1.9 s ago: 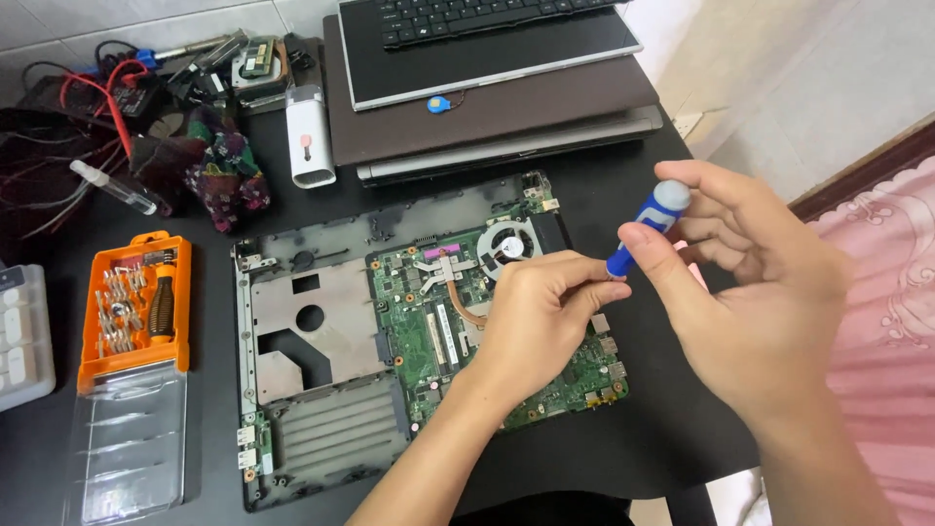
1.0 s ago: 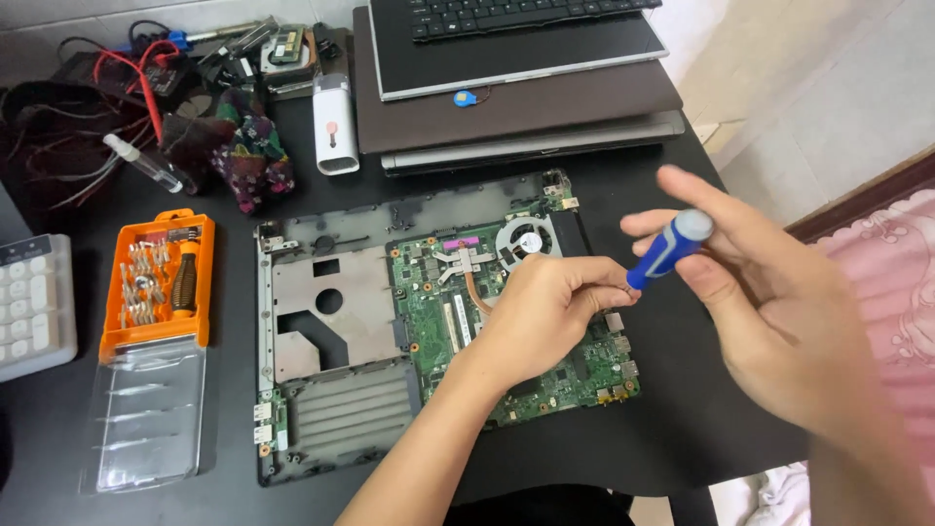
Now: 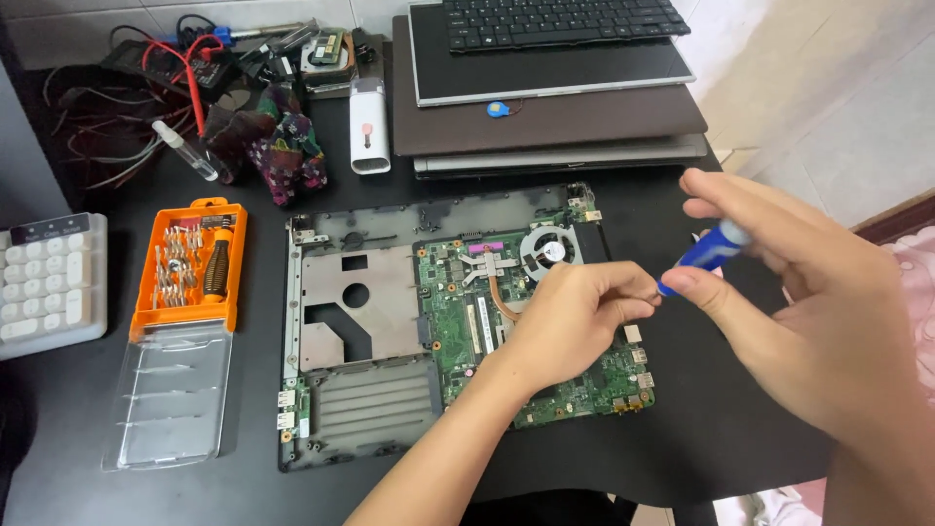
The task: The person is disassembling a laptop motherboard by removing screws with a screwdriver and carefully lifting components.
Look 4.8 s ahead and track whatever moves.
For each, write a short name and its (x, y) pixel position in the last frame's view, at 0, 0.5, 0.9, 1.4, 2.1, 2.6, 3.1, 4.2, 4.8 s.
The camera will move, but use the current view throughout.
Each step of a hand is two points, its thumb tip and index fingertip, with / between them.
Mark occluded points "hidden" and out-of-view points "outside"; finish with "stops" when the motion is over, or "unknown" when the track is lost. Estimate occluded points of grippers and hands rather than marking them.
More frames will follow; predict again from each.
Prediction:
blue and grey screwdriver: (692, 264) (685, 265) (672, 259) (680, 258) (673, 261) (683, 263) (685, 266) (668, 257) (533, 292)
left hand: (648, 308)/(652, 310) (638, 298)/(665, 306) (663, 312)/(629, 314) (638, 294)/(663, 304) (669, 314)/(617, 312) (656, 306)/(660, 306) (654, 308)/(657, 310) (654, 302)/(637, 318) (581, 332)/(560, 340)
right hand: (675, 279)/(692, 180) (684, 267)/(698, 173) (677, 256)/(691, 186) (732, 249)/(698, 196) (677, 263)/(699, 193) (708, 254)/(708, 187) (711, 260)/(710, 190) (621, 326)/(671, 363) (627, 317)/(636, 342)

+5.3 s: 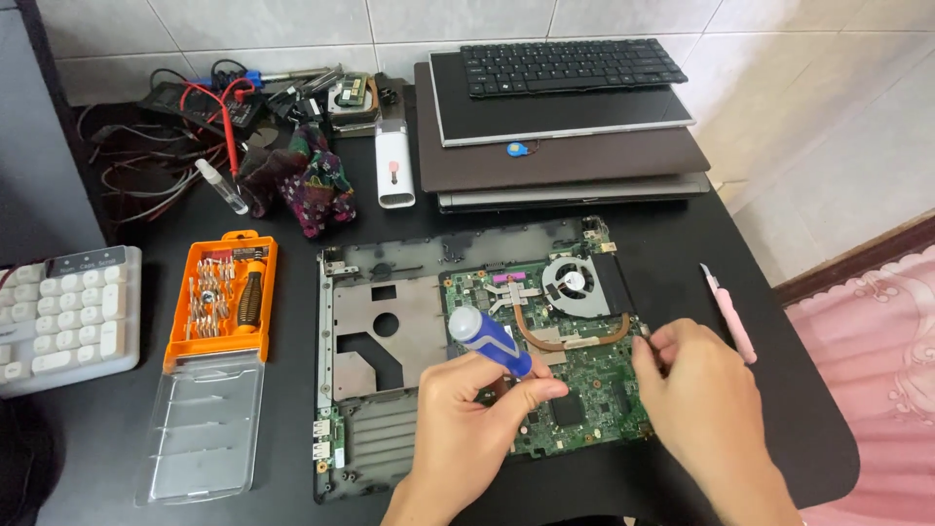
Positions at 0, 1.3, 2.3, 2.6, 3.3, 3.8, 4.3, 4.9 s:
blue and grey screwdriver: (504, 351) (407, 339) (380, 356) (382, 363) (303, 347) (316, 189) (367, 185) (383, 202)
left hand: (559, 380)/(552, 386) (478, 366)/(471, 379) (448, 376)/(442, 384) (446, 382)/(442, 386) (407, 359)/(383, 338) (399, 205)/(392, 216) (420, 207)/(412, 217) (428, 220)/(420, 230)
right hand: (643, 345)/(654, 358) (620, 261)/(620, 298) (459, 245)/(454, 253) (456, 252)/(453, 251) (613, 252)/(599, 239) (549, 159)/(535, 146) (475, 224)/(464, 215) (468, 245)/(459, 232)

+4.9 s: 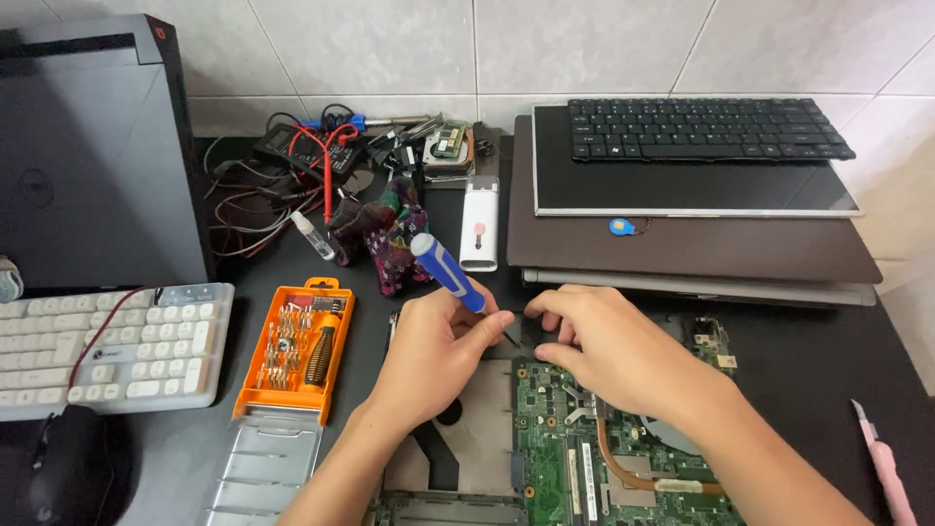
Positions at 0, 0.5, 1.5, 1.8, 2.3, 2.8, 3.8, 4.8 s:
left hand: (506, 314)/(495, 320) (520, 315)/(510, 320) (511, 313)/(503, 316) (518, 313)/(511, 315) (514, 308)/(505, 312) (515, 315)/(509, 317) (518, 309)/(510, 314) (528, 318)/(522, 325)
right hand: (548, 347)/(540, 325) (529, 362)/(528, 346) (540, 348)/(547, 343) (533, 363)/(541, 338) (554, 331)/(548, 347) (564, 338)/(563, 349) (553, 334)/(544, 342) (533, 354)/(531, 349)

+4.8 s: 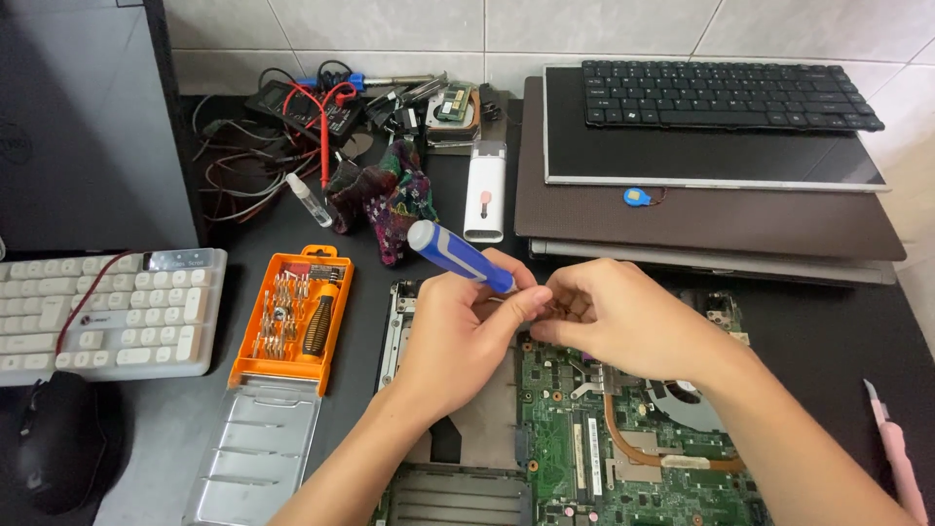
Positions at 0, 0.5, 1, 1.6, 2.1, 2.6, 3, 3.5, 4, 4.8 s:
blue and grey screwdriver: (479, 267) (481, 265) (484, 267) (485, 267) (492, 275) (480, 267) (492, 272) (490, 272) (492, 274) (464, 254)
left hand: (540, 290)/(533, 297) (531, 288)/(524, 291) (529, 290)/(526, 291) (530, 290)/(526, 292) (545, 296)/(538, 300) (535, 289)/(525, 292) (533, 295)/(527, 298) (534, 292)/(528, 294) (534, 293)/(531, 295) (511, 274)/(502, 283)
right hand: (542, 329)/(539, 324) (576, 294)/(563, 317) (567, 301)/(559, 318) (558, 310)/(558, 315) (546, 341)/(547, 323) (584, 304)/(568, 313) (584, 292)/(570, 316) (568, 314)/(566, 315) (562, 326)/(565, 318) (577, 287)/(569, 320)

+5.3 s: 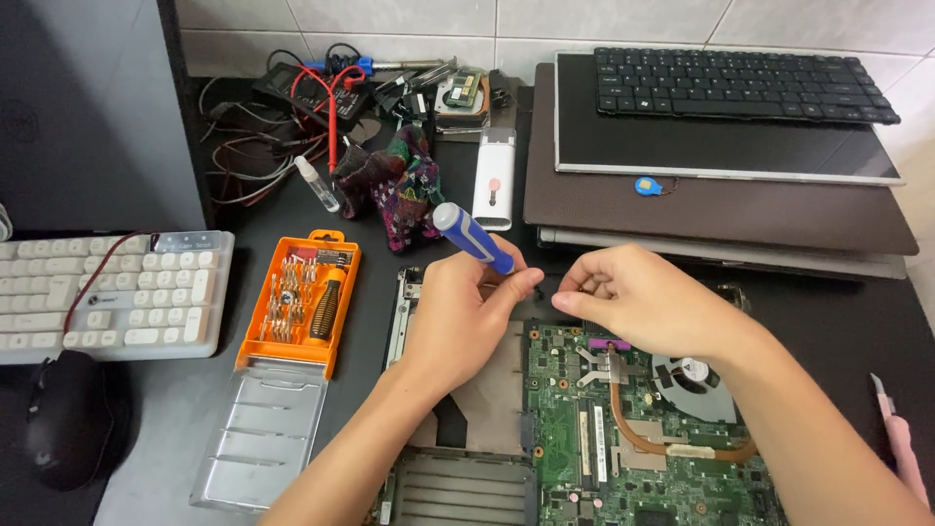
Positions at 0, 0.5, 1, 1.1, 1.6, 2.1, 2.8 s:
right hand: (567, 299)/(562, 307) (546, 322)/(553, 308) (579, 285)/(570, 311) (578, 287)/(570, 309) (582, 251)/(571, 296) (576, 295)/(565, 293) (565, 297)/(559, 288)

